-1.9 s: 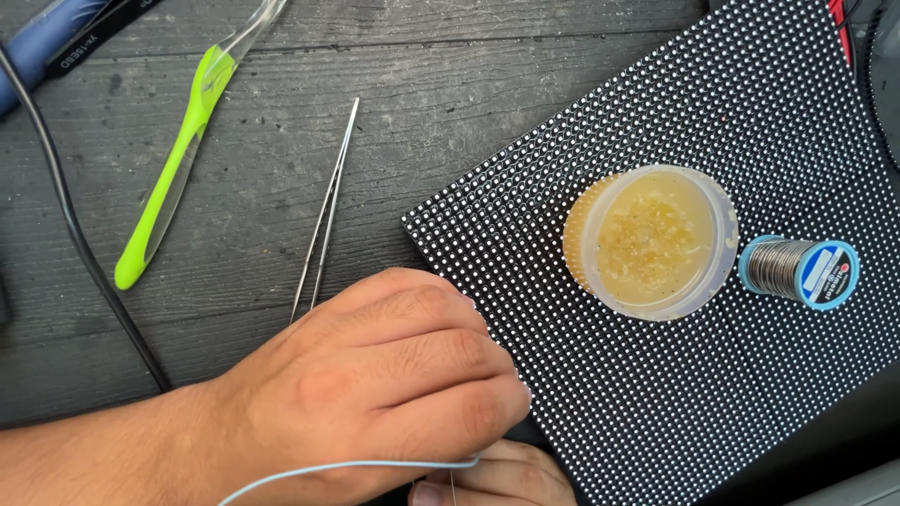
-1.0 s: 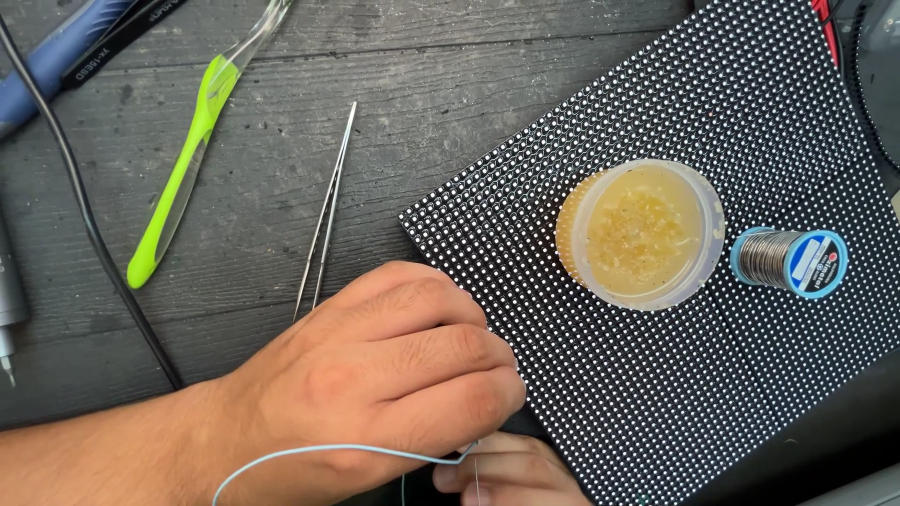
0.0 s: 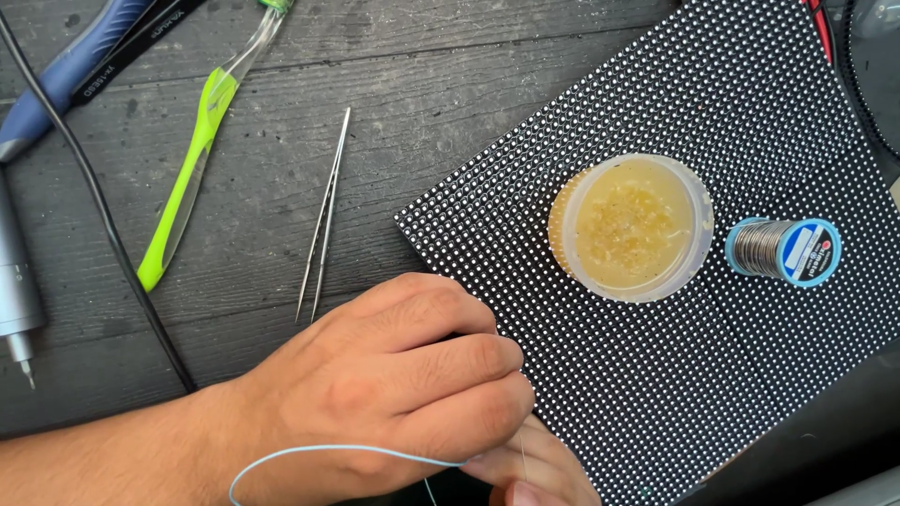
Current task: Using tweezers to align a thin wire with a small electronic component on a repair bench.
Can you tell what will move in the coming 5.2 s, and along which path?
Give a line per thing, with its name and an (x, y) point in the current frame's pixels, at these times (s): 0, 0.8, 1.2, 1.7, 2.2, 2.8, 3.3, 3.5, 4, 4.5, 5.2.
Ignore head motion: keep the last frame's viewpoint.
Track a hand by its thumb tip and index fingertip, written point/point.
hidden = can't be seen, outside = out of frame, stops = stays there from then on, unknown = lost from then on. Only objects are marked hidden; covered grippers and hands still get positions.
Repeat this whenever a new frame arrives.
thin needle probe with cream sleeve: (523, 461) hidden hidden (487, 501) (491, 488) stops
left hand: (497, 405)/(515, 397) (507, 409)/(517, 395) (487, 402)/(507, 396) (485, 408)/(495, 397) stops
right hand: (500, 482)/(451, 450) (501, 471)/(445, 430) outside/(498, 488) (493, 440)/(474, 436) (506, 436)/(482, 424) stops

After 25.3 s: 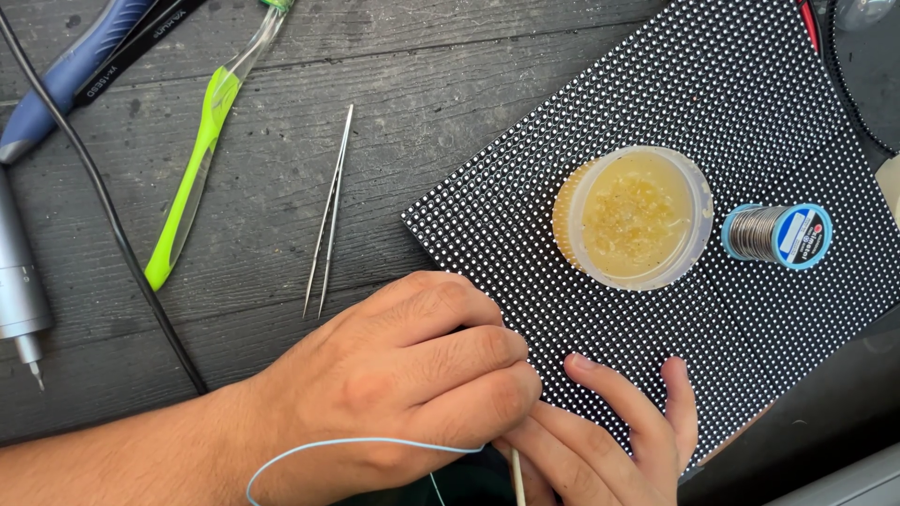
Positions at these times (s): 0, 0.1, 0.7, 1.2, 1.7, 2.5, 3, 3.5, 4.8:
light blue wire with cream-sleeved tip: (352, 440) (351, 440) (352, 439) (350, 439) (352, 440) (291, 413) (282, 412) (297, 451) (312, 428)
thin needle probe with cream sleeve: (517, 477) (517, 477) (518, 477) (517, 477) (519, 478) (467, 467) (439, 462) hidden hidden
left hand: (514, 392)/(514, 386) (514, 392)/(510, 386) (516, 396)/(512, 385) (518, 391)/(513, 386) (516, 390)/(515, 388) (484, 356)/(527, 357) (482, 335)/(524, 325) (485, 348)/(529, 330) (494, 357)/(524, 340)
right hand: (523, 423)/(500, 408) (523, 423)/(500, 408) (526, 422)/(499, 408) (524, 421)/(499, 410) (527, 422)/(501, 411) (540, 497)/(511, 482) (419, 492)/(416, 491) unknown

